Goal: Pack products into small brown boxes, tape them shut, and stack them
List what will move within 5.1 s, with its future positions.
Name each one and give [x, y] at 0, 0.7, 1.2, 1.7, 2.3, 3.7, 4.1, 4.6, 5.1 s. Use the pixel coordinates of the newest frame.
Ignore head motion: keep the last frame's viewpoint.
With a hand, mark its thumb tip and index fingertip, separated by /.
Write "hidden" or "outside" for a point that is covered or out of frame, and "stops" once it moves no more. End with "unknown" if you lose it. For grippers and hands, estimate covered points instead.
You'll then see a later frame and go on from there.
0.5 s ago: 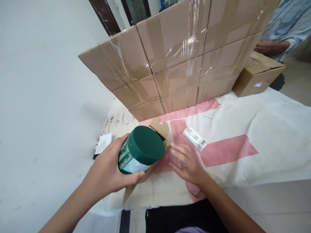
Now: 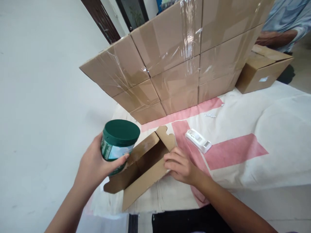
green canister: [119, 144] [122, 139] [145, 160] [144, 161] [145, 159] [144, 149] stops
small brown cardboard box: [143, 165] [140, 174] [140, 175] [138, 174] [139, 173] [140, 168] [143, 165] [147, 163] [148, 161]
left hand: [125, 152]/[109, 133] [130, 151]/[112, 131] [146, 173]/[136, 149] [147, 171]/[137, 148] [148, 168]/[139, 148] [134, 182]/[128, 163] [120, 196]/[126, 176] [122, 175]/[114, 160] [134, 175]/[135, 164]
right hand: [169, 163]/[164, 169] [166, 174]/[162, 179] [166, 174]/[163, 179] [166, 174]/[162, 179] [164, 174]/[162, 180] [175, 155]/[171, 144] [163, 172]/[157, 167] [164, 162]/[170, 136] [164, 163]/[158, 157]

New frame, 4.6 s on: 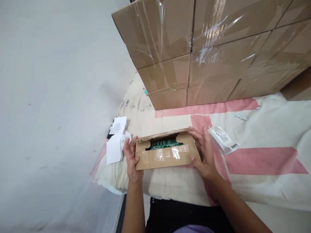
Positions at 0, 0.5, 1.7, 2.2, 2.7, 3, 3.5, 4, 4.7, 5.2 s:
small brown cardboard box: [165, 150] [165, 149] [163, 139] [158, 141] stops
left hand: [136, 156]/[128, 138] [149, 159]/[151, 148] unknown
right hand: [190, 155]/[204, 128] [189, 155]/[182, 147] [191, 151]/[193, 134] [251, 145]/[237, 145] [239, 143]/[228, 143] [239, 140]/[229, 143] [236, 140]/[227, 145] [235, 142]/[228, 147] [233, 145]/[234, 151] [237, 150]/[241, 160]

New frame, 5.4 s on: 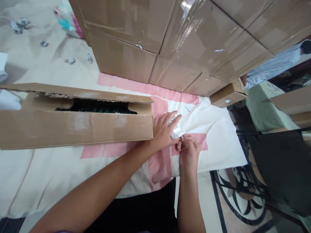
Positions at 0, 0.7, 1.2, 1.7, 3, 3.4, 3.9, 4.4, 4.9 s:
small brown cardboard box: [79, 118] [79, 118] [79, 118] [79, 118] [79, 118] [79, 118] [79, 118] [79, 118] [108, 118]
strip of clear tape: hidden hidden hidden hidden [184, 136] [184, 138] [185, 138] [169, 160] [102, 113]
left hand: [182, 137]/[181, 116] [179, 137]/[181, 117] [180, 136]/[181, 114] [181, 137]/[181, 115] [180, 137]/[184, 123] [187, 140]/[183, 133] [187, 145]/[186, 146] [188, 207]/[180, 190] [70, 106]/[81, 127]
right hand: [185, 135]/[185, 143] [183, 136]/[187, 147] [184, 137]/[186, 148] [181, 136]/[186, 146] [190, 142]/[187, 145] [192, 147]/[181, 146] unknown

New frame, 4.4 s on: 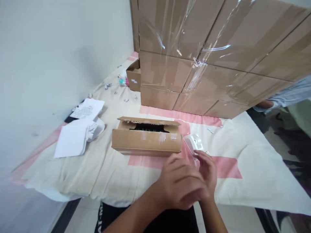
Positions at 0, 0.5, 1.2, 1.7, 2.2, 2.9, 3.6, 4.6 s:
small brown cardboard box: [147, 137] [155, 136] stops
white label backing sheet: [71, 139] [71, 139] [71, 139] [71, 139] [71, 139] [85, 133] [47, 128] [46, 131]
strip of clear tape: [195, 165] [157, 133] [164, 130] [157, 130] [156, 130] [146, 132] stops
left hand: [211, 195]/[205, 188] [148, 129]/[148, 139] [161, 125]/[155, 132] [152, 127]/[148, 132] [154, 133]/[155, 114] [104, 131]/[102, 126] [37, 138]/[42, 132] [52, 150]/[61, 141]

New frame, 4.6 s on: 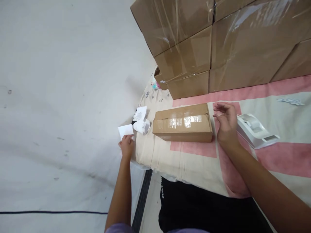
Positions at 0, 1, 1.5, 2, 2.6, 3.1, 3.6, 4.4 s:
small brown cardboard box: [183, 123] [183, 123] [180, 124] [179, 124] [176, 123] stops
small white label sticker: hidden [134, 137] [170, 131] [221, 121] [204, 130] [203, 132] [203, 130] [204, 130]
left hand: [130, 140]/[132, 136] [133, 141]/[133, 141] [164, 131]/[154, 122] [200, 121]/[201, 109] [182, 114]/[181, 107] stops
right hand: [218, 113]/[217, 105] [216, 113]/[216, 107] [195, 143]/[199, 129] [222, 120]/[219, 120] [207, 130]/[205, 134] [203, 132]/[205, 135] [204, 131]/[205, 129] [208, 127]/[205, 127]

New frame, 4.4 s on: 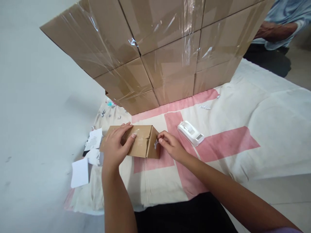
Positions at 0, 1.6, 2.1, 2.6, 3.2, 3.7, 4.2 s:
small brown cardboard box: [133, 141] hidden [264, 65] stops
small brown cardboard box: [111, 97] [111, 97] [111, 97] [115, 84] [71, 79] [114, 138] [148, 142]
pink and teal wet wipes pack: [111, 104] [111, 104] [111, 104] [113, 97] [62, 101] [115, 168] [148, 175]
small white label sticker: [156, 144] hidden [278, 71] stops
left hand: [133, 134]/[132, 126] [145, 132]/[143, 130] [109, 121]/[109, 120] [110, 99]/[110, 101] [63, 103]/[65, 109] [117, 186]/[126, 181] [173, 216]/[170, 195]

